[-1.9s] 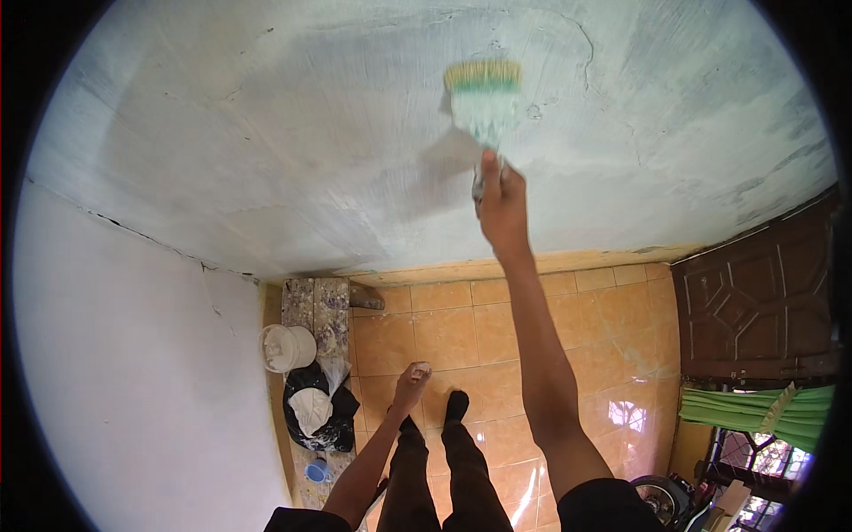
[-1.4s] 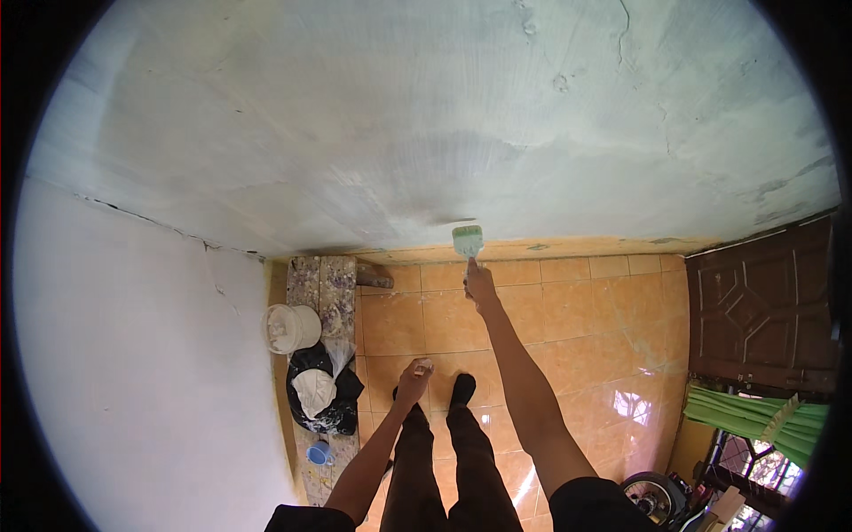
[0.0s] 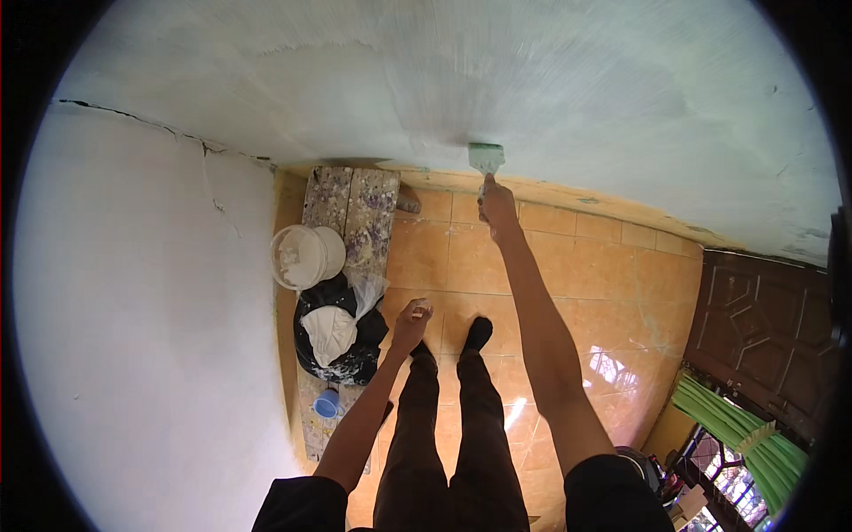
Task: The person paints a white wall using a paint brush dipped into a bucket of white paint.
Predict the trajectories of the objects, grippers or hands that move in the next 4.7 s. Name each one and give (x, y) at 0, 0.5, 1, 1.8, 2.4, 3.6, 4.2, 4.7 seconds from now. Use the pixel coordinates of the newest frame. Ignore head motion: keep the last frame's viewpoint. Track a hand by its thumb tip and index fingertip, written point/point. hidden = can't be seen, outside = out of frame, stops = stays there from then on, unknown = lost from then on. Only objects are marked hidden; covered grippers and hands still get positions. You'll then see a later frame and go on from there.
paint brush with green and yellow bristles: (487, 161) (556, 20) (484, 177) (552, 117) (530, 208) (317, 252) (321, 242) (325, 243)
left hand: (437, 308)/(432, 300) (437, 303)/(433, 294) (430, 295)/(427, 287) (456, 297)/(453, 289) (446, 303)/(441, 294) (315, 269)/(301, 269) (318, 272)/(300, 269) (322, 272)/(304, 268)
right hand: (498, 176)/(491, 195) (545, 65)/(527, 107) (484, 185)/(476, 202) (545, 144)/(532, 167) (528, 229)/(522, 249) (326, 254)/(327, 232) (327, 245)/(324, 224) (329, 244)/(326, 224)

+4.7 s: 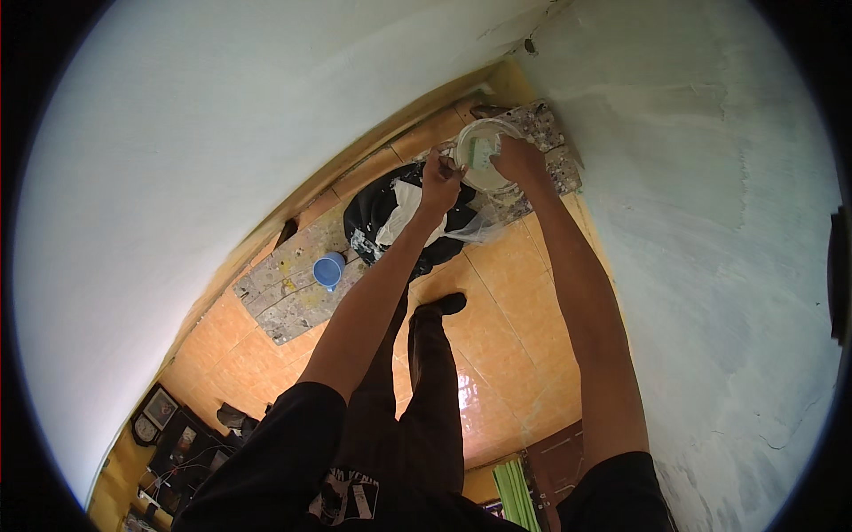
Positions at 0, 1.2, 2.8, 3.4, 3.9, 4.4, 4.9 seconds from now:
paint brush with green and yellow bristles: (487, 152) (493, 161) (499, 157) (520, 175) (673, 354) (717, 475) (701, 501)
left hand: (467, 172)/(456, 149) (470, 169)/(458, 151) (469, 167)/(459, 144) (458, 203)/(455, 190) (555, 312)/(552, 297) (687, 414)/(687, 395) (695, 463)/(696, 447)
right hand: (494, 159)/(505, 142) (501, 160)/(506, 149) (513, 170)/(532, 157) (522, 210)/(519, 222) (639, 403)/(621, 387) (680, 499)/(669, 494) (677, 515)/(669, 510)

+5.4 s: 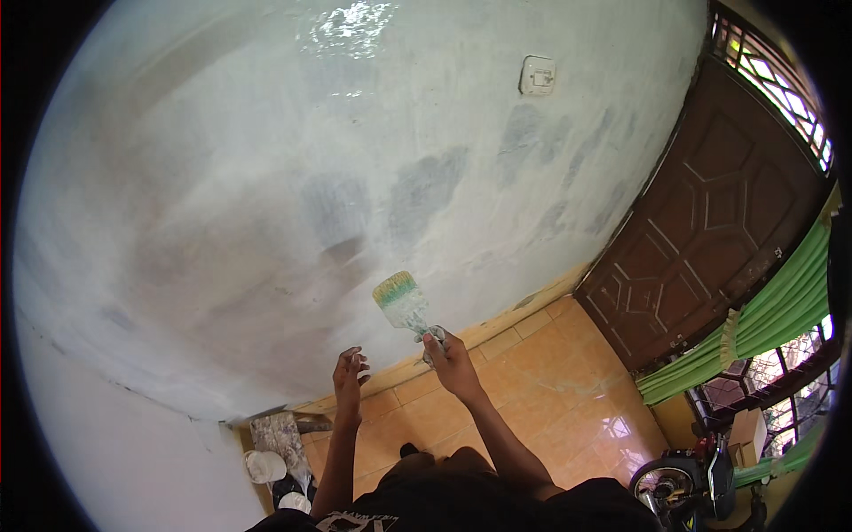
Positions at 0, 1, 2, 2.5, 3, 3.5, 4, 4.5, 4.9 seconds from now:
paint brush with green and yellow bristles: (405, 307) (519, 149) (503, 138) (503, 152) (491, 257) (514, 204) (515, 153) (495, 263) (509, 201)
left hand: (358, 356)/(362, 351) (472, 266)/(471, 265) (473, 273)/(470, 273) (470, 275)/(468, 274) (473, 288)/(472, 287) (476, 295)/(475, 293) (464, 304)/(463, 302) (470, 324)/(470, 322) (463, 331)/(463, 328)
right hand: (428, 336)/(420, 344) (530, 173)/(522, 185) (510, 166)/(507, 184) (515, 178)/(510, 197) (500, 268)/(498, 282) (526, 216)/(528, 225) (523, 175)/(518, 193) (498, 273)/(498, 287) (516, 213)/(515, 229)

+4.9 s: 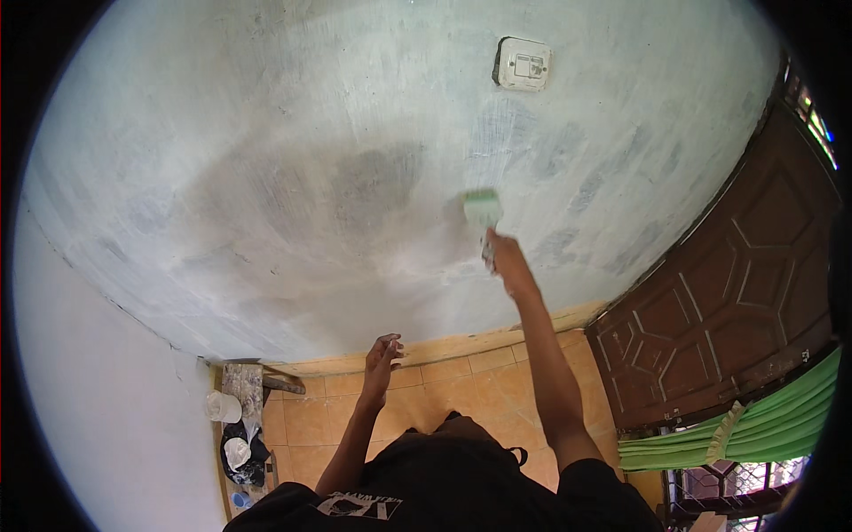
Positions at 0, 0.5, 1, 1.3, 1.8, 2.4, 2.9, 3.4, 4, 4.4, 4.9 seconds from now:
paint brush with green and yellow bristles: (485, 214) (484, 192) (469, 267) (489, 184) (480, 234) (480, 193) (471, 233) (463, 270) (483, 175) (468, 291) (488, 155)
left hand: (396, 342)/(402, 339) (397, 345)/(403, 340) (400, 345)/(405, 341) (406, 338)/(410, 334) (418, 329)/(420, 325) (429, 319)/(431, 316) (429, 317)/(431, 315) (418, 331)/(420, 330) stops
right hand: (490, 230)/(484, 248) (490, 216)/(483, 236) (473, 276)/(469, 289) (496, 201)/(493, 220) (483, 254)/(474, 269) (490, 214)/(481, 232) (476, 255)/(470, 272) (467, 283)/(465, 296) (489, 200)/(482, 221) (477, 304)/(471, 319) (485, 186)/(479, 199)

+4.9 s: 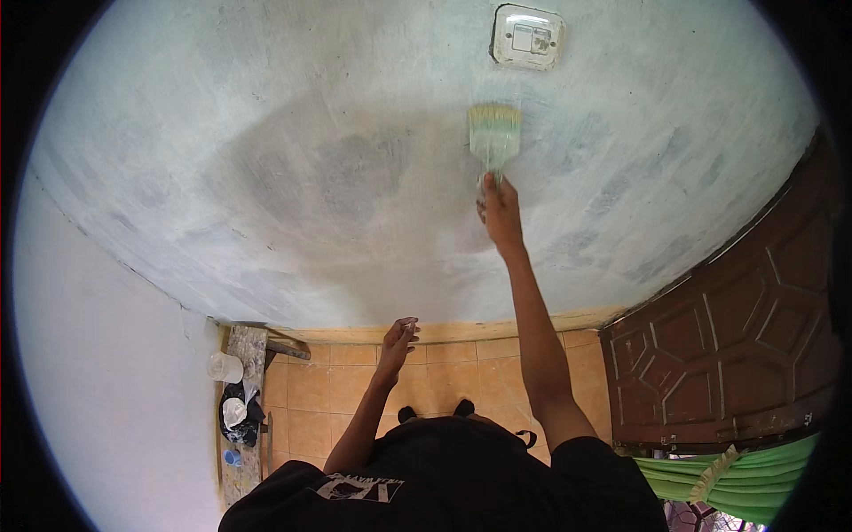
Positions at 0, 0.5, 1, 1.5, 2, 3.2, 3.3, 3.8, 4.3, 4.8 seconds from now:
paint brush with green and yellow bristles: (494, 142) (469, 292) (479, 200) (481, 219) (472, 263) (462, 268) (465, 252) (503, 141) (496, 276) (542, 151)
right hand: (487, 178)/(481, 190) (465, 301)/(461, 312) (486, 228)/(482, 248) (476, 245)/(469, 263) (474, 276)/(466, 290) (464, 283)/(459, 297) (468, 268)/(462, 285) (500, 180)/(493, 204) (495, 290)/(489, 304) (546, 184)/(537, 207)

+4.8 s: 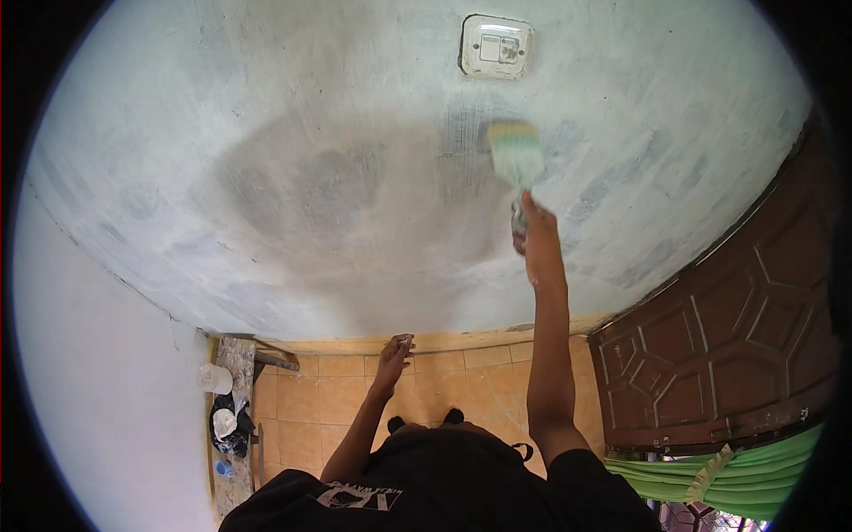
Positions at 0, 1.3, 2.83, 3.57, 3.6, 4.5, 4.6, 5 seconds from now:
paint brush with green and yellow bristles: (518, 160) (528, 143) (573, 158) (525, 203) (518, 214) (495, 182) (486, 215) (479, 201)
left hand: (408, 341)/(413, 338) (413, 334)/(416, 331) (441, 313)/(432, 290) (449, 270)/(437, 232) unknown
right hand: (522, 193)/(514, 215) (523, 188)/(517, 201) (574, 186)/(560, 208) (525, 221)/(521, 238) (520, 233)/(516, 249) (495, 210)/(489, 230) (490, 235)/(483, 255) (478, 224)/(472, 246)

